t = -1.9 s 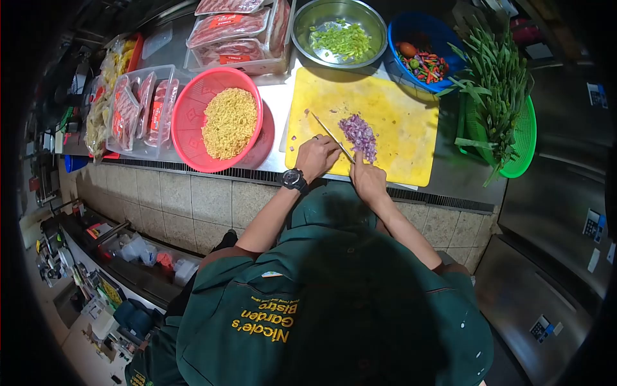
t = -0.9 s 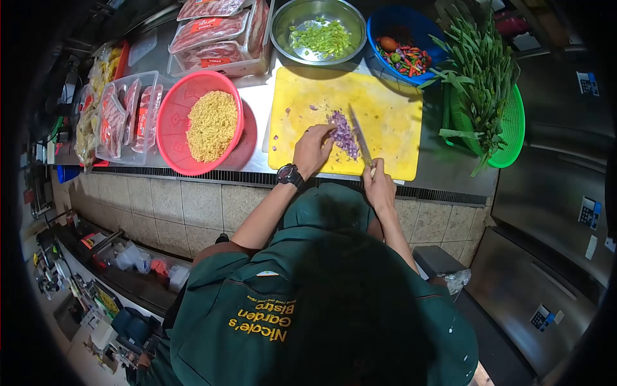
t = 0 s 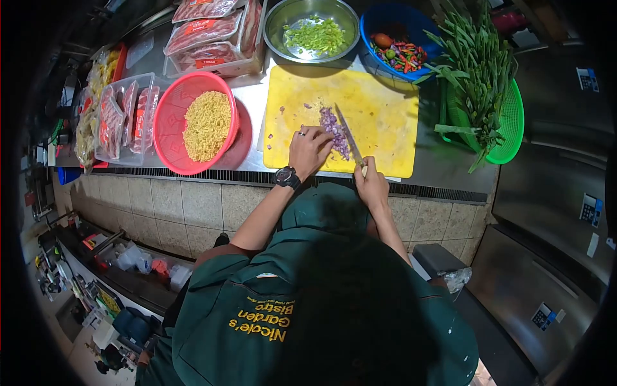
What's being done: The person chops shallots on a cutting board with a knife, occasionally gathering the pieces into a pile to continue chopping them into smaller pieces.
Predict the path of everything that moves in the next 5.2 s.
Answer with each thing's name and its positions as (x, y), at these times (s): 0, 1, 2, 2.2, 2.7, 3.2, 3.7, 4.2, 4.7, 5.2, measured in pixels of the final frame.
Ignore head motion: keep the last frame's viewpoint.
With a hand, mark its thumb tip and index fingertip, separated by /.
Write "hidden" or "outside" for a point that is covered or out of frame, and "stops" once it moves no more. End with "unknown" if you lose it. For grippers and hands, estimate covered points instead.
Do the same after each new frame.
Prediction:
kitchen knife: (352, 143) (358, 145) (357, 145) (358, 145) (322, 166) (323, 155) (333, 145) (324, 145) (322, 144) (317, 139)
left hand: (332, 144)/(330, 138) (327, 146)/(328, 139) (336, 123)/(333, 116) (333, 121)/(330, 116) (265, 134)/(263, 131) (284, 139)/(281, 136) (317, 150)/(316, 145) stops
right hand: (357, 167)/(364, 162) (362, 168)/(369, 164) (362, 169)/(370, 165) (363, 169)/(370, 166) (341, 182)/(349, 174) (341, 172)/(347, 163) (344, 169)/(351, 161) (338, 170)/(344, 161) (337, 169)/(344, 154) (331, 164)/(336, 152)

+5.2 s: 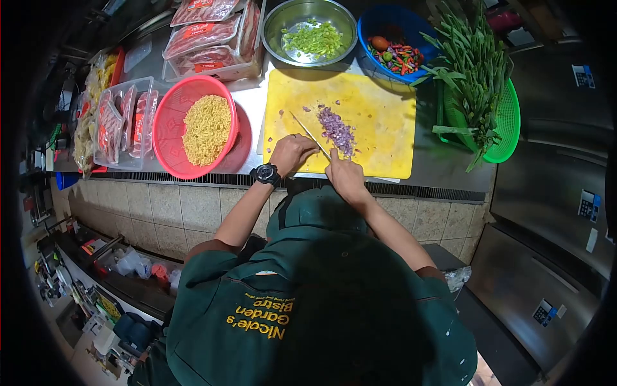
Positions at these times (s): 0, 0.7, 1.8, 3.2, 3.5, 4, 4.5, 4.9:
kitchen knife: (316, 142) (316, 146) (362, 154) (327, 156) (322, 151) (316, 148) (311, 142) (310, 139)
left hand: (316, 151)/(314, 149) (313, 152)/(314, 149) (341, 106)/(341, 103) (315, 157)/(313, 153) stops
right hand: (330, 166)/(335, 154) (327, 172)/(334, 156) (362, 177)/(369, 174) (343, 177)/(348, 172) (337, 174)/(343, 167) (331, 170)/(338, 162) (325, 166)/(330, 159) (322, 161)/(328, 155)

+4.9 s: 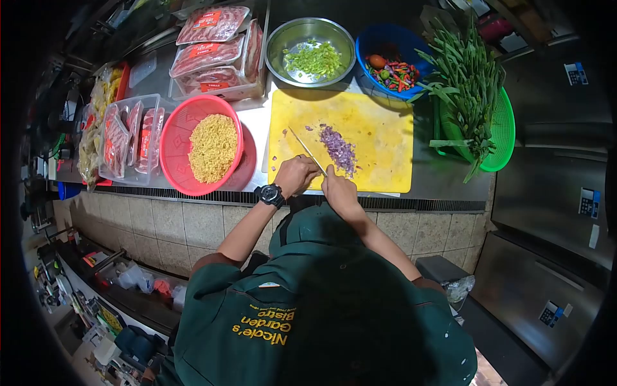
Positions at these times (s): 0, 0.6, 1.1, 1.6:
kitchen knife: (312, 157) (312, 156) (362, 158) (367, 147)
left hand: (316, 174)/(318, 171) (317, 174)/(317, 171) (339, 176)/(330, 141) (339, 165)/(343, 147)
right hand: (325, 179)/(330, 172) (323, 179)/(329, 169) (361, 183)/(370, 176) (368, 170)/(376, 163)

